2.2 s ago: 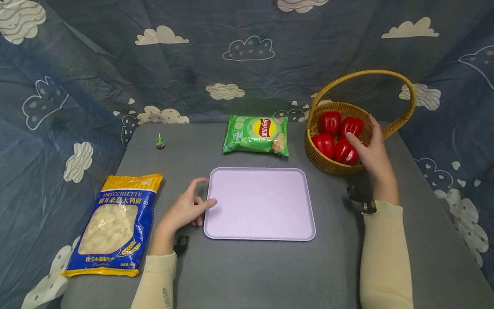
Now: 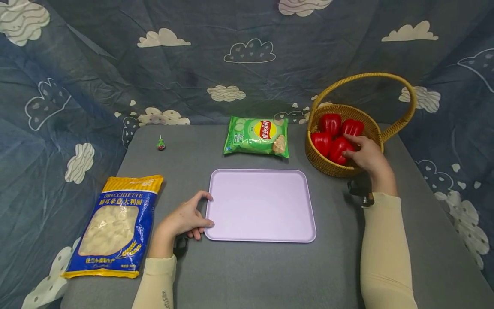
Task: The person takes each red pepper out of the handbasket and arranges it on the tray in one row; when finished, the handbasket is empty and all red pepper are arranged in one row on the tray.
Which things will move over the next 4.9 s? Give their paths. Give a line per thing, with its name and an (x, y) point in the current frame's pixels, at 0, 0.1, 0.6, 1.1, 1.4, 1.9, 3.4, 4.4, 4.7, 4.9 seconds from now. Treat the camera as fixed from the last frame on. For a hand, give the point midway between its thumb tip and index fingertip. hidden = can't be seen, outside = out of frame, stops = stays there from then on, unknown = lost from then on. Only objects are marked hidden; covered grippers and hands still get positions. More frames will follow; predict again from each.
red bell pepper: (341, 151) (341, 151) (347, 151) (339, 144) (314, 145) (259, 159) (221, 178) stops
right hand: (350, 143) (350, 143) (357, 142) (350, 135) (324, 137) (267, 152) (227, 169) (282, 139) (324, 124) (339, 120)

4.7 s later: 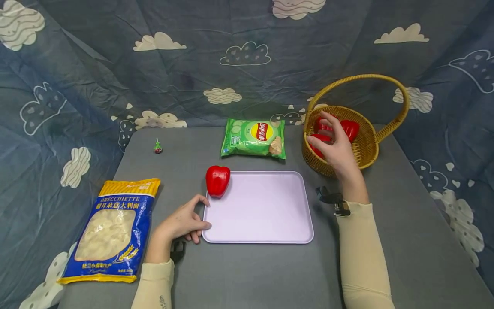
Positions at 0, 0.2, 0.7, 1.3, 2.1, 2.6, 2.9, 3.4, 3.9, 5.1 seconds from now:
red bell pepper: (318, 144) (318, 144) (318, 144) (318, 144) (319, 144) (319, 145) (320, 144) (324, 140) (326, 137) (269, 157)
right hand: (320, 125) (334, 121) (333, 128) (328, 135) (324, 138) (324, 139) (325, 139) (328, 134) (331, 130) (276, 152)

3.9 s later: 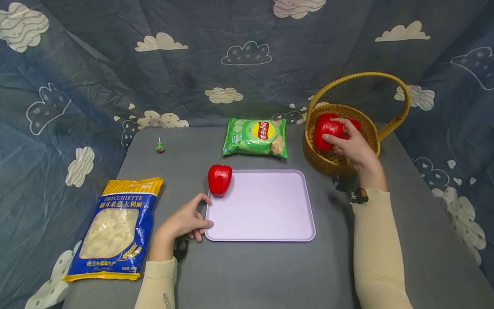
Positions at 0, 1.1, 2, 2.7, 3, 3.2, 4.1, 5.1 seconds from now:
red bell pepper: (327, 136) (271, 156) (245, 176) stops
right hand: (333, 128) (277, 151) (250, 171) (248, 172) (248, 172) (249, 172) (326, 122) (361, 105)

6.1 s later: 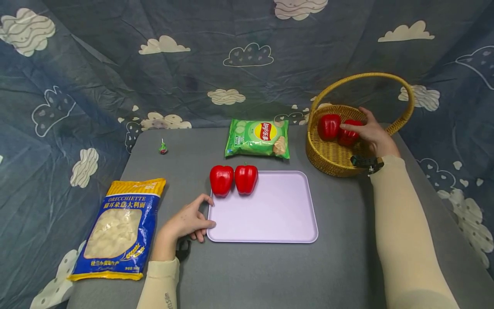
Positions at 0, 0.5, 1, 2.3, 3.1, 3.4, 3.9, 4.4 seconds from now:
red bell pepper: (350, 132) (350, 133) (350, 133) (350, 132) (354, 123) (355, 120) (348, 121) (319, 143)
right hand: (358, 116) (355, 120) (356, 124) (354, 126) (359, 116) (360, 113) (352, 117) (327, 139)

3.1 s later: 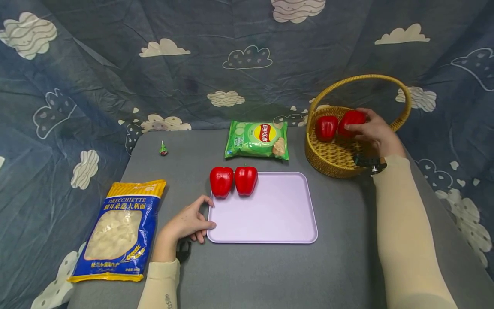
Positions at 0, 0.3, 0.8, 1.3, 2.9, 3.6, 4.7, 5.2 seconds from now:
red bell pepper: (352, 124) (353, 121) (346, 122) (318, 144) (270, 178) stops
right hand: (357, 118) (358, 114) (350, 118) (326, 140) (276, 174) (273, 178) (345, 112) (342, 108)

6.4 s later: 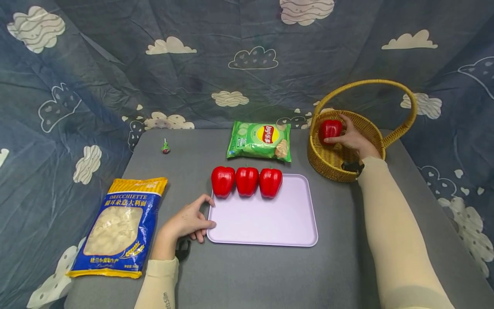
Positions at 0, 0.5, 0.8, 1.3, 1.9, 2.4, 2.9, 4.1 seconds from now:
red bell pepper: (330, 131) (331, 131) (331, 131) (331, 132) (334, 129) (338, 122) (340, 123) (299, 182)

